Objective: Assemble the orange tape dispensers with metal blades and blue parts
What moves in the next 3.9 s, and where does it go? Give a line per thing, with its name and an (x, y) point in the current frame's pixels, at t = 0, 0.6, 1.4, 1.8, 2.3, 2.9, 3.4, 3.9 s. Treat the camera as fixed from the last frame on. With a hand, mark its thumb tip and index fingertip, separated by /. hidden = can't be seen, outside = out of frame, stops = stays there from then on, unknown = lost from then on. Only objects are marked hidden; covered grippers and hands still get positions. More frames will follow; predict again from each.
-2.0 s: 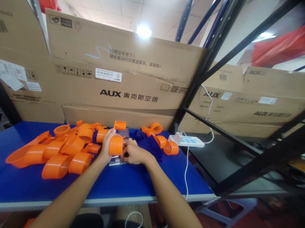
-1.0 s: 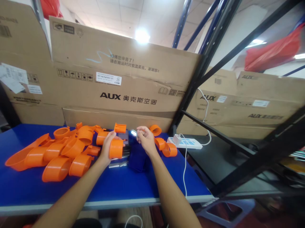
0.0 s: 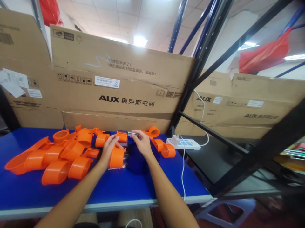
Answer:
orange tape dispenser frame: (117, 154) (119, 155) (118, 153) (120, 154) (111, 149) (114, 151) (116, 151) (120, 153)
metal blade: (132, 134) (130, 134) (124, 132) (123, 134) (114, 130) (117, 132) (117, 131) hidden
black roller: hidden hidden hidden hidden hidden (126, 149) (130, 135) (127, 133)
left hand: (118, 137)/(118, 136) (120, 137)/(120, 137) (118, 136)/(119, 141) (120, 137)/(121, 137) (111, 133)/(112, 140) (113, 135)/(113, 142) (114, 135)/(115, 136) (122, 136)/(121, 131)
right hand: (132, 135)/(131, 132) (130, 136)/(129, 133) (132, 135)/(131, 133) (130, 136)/(128, 135) (128, 142)/(126, 141) (124, 151)/(123, 148) (132, 138)/(132, 135) (131, 136)/(131, 133)

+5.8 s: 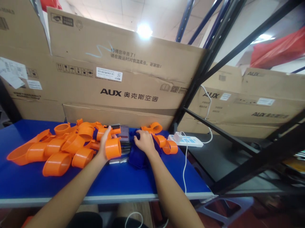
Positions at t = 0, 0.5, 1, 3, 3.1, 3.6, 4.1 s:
orange tape dispenser frame: (113, 145) (114, 146) (114, 146) (119, 148) (119, 148) (122, 148) hidden
metal blade: (115, 125) (116, 125) (116, 126) (121, 127) (121, 126) (122, 126) hidden
left hand: (111, 125)/(113, 133) (112, 126)/(113, 136) (111, 126)/(113, 135) (119, 129)/(119, 135) stops
right hand: (135, 136)/(136, 133) (134, 140)/(136, 141) (136, 136)/(138, 139) (129, 134)/(127, 131) (129, 134)/(127, 131) (129, 133)/(127, 129) (133, 128)/(130, 125)

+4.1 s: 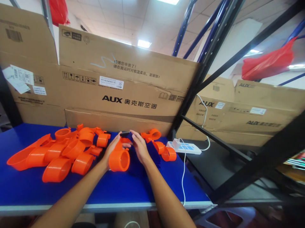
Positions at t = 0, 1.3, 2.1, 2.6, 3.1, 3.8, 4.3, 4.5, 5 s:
orange tape dispenser frame: hidden (123, 160) (123, 162) (120, 152) (121, 154) (122, 156) (122, 156) (122, 157) (124, 166)
blue plastic cover: hidden hidden hidden hidden hidden hidden (141, 147) (141, 148) (145, 140)
right hand: (133, 134)/(130, 131) (127, 138)/(129, 138) (128, 138)/(129, 137) (137, 137)/(136, 135) (140, 143)/(141, 144) (137, 150)/(138, 150) (141, 144)/(142, 146) (149, 137)/(148, 139) (141, 134)/(142, 133)

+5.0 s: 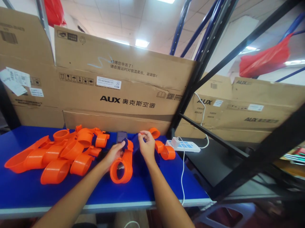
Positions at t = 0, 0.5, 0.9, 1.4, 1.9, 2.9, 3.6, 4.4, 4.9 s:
orange tape dispenser frame: (122, 166) (119, 161) (121, 151) (124, 150) (124, 149) (112, 141) stops
blue plastic cover: (143, 139) (128, 132) (128, 135) (123, 136) (122, 136) (123, 143) (122, 144) stops
left hand: (125, 141)/(129, 143) (119, 135)/(127, 136) (116, 134)/(118, 133) (116, 136)/(116, 134) (116, 136)/(116, 134) (118, 138)/(114, 131) (118, 137)/(113, 133) stops
right hand: (139, 133)/(140, 132) (131, 136)/(129, 128) (131, 137)/(130, 131) (127, 140)/(126, 135) (126, 141)/(125, 135) (120, 150)/(123, 135) (120, 151)/(123, 136) stops

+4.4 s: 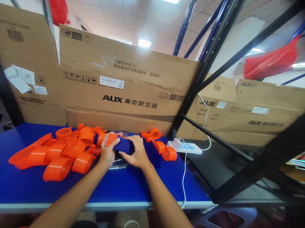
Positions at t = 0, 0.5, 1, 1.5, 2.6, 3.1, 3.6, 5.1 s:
orange tape dispenser frame: (113, 141) (113, 141) (113, 141) (114, 141) (125, 143) (126, 141) (111, 137) hidden
blue plastic cover: (124, 145) (124, 145) (124, 146) (124, 144) (123, 136) (123, 136) hidden hidden
orange tape dispenser frame: (87, 136) (87, 136) (87, 136) (87, 136) (87, 136) (87, 136) (88, 137) (124, 130)
left hand: (119, 138)/(115, 134) (120, 139)/(115, 133) (118, 138)/(115, 134) (117, 137)/(117, 133) (117, 135)/(117, 133) (116, 128)/(113, 120) (96, 131)/(93, 127) (127, 130)/(125, 127)
right hand: (121, 152)/(125, 139) (122, 152)/(126, 137) (121, 152)/(124, 138) (122, 151)/(126, 136) (131, 139)/(127, 133) (131, 136)/(128, 136) (113, 132)/(116, 132) (134, 125)/(134, 125)

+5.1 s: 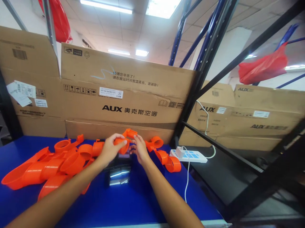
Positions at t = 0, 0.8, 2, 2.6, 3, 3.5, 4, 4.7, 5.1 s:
orange tape dispenser frame: (123, 142) hidden (116, 163) (121, 168) (118, 169) (117, 168) (117, 169) (119, 170) (121, 170)
right hand: (134, 135)/(134, 134) (127, 156)/(128, 157) (134, 148)/(134, 148) (132, 148)/(133, 146) (132, 148)/(132, 146) (132, 148)/(132, 146) (132, 148)/(132, 146) (131, 150)/(131, 148) (131, 149)/(131, 145)

